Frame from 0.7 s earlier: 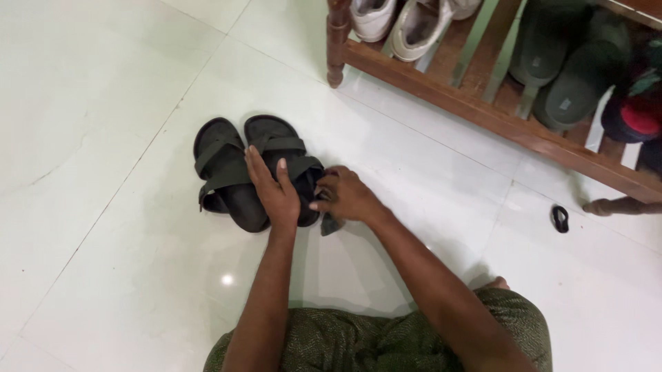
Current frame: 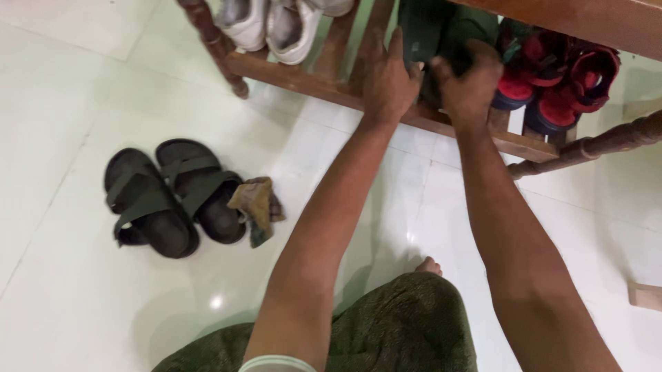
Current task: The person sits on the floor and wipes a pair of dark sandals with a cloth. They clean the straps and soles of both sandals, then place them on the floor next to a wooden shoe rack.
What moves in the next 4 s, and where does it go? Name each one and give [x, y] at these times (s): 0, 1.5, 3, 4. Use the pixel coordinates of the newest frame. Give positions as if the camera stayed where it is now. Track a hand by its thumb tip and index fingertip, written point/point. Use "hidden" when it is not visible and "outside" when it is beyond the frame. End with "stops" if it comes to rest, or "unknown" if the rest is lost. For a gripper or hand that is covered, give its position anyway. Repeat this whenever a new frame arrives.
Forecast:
green slide sandal: [422, 31] [100, 206] [49, 284] [49, 284]
green slide sandal: [464, 37] [148, 200] [92, 260] [92, 260]
white sneaker: [293, 31] [293, 31] [319, 29] [275, 40]
left hand: [423, 58]/[397, 22] [145, 256]/[121, 247] [315, 38]/[292, 22] [234, 90]/[222, 76]
right hand: [440, 60]/[472, 44] [170, 265]/[151, 233] [305, 59]/[307, 55] [261, 85]/[274, 58]

